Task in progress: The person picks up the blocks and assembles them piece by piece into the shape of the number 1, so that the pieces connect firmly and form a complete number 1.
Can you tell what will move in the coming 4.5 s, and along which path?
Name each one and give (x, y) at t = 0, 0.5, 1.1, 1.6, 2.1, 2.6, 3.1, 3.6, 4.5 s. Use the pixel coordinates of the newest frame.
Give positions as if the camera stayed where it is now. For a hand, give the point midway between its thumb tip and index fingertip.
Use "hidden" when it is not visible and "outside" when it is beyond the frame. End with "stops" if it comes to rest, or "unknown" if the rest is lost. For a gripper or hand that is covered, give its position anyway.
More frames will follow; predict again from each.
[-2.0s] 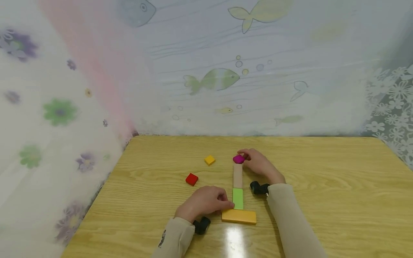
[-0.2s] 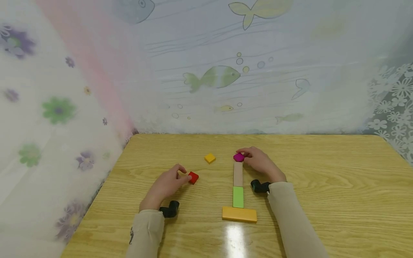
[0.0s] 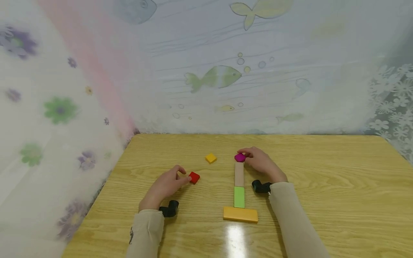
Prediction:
small red square block: (194, 177) (194, 177) (193, 177) (193, 177) (193, 176) (196, 175) (201, 170) (204, 163) (220, 156)
left hand: (187, 176) (189, 178) (190, 179) (190, 178) (190, 177) (196, 176) (201, 172) (203, 166) (220, 157)

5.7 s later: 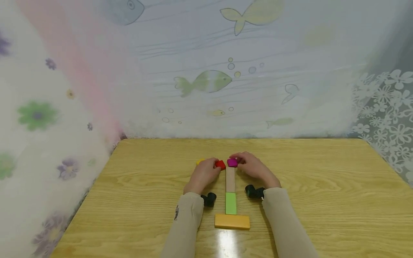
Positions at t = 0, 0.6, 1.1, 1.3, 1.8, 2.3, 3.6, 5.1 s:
left hand: (217, 164) (220, 163) (221, 163) (222, 165) (222, 164) (223, 164) (220, 160) (199, 157)

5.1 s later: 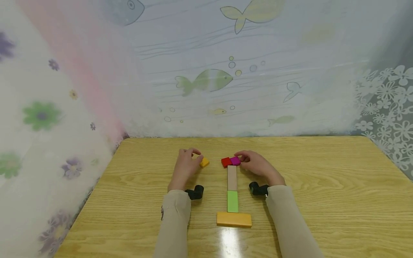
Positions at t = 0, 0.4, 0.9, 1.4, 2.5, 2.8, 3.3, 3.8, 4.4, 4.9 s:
small yellow square block: (204, 162) (204, 162) (204, 162) (203, 161) (205, 164) (205, 164) (206, 163) (209, 165) (216, 166) (217, 167)
left hand: (200, 155) (200, 157) (201, 158) (203, 161) (204, 165) (204, 165) (205, 165) (208, 166) (215, 167) (216, 167)

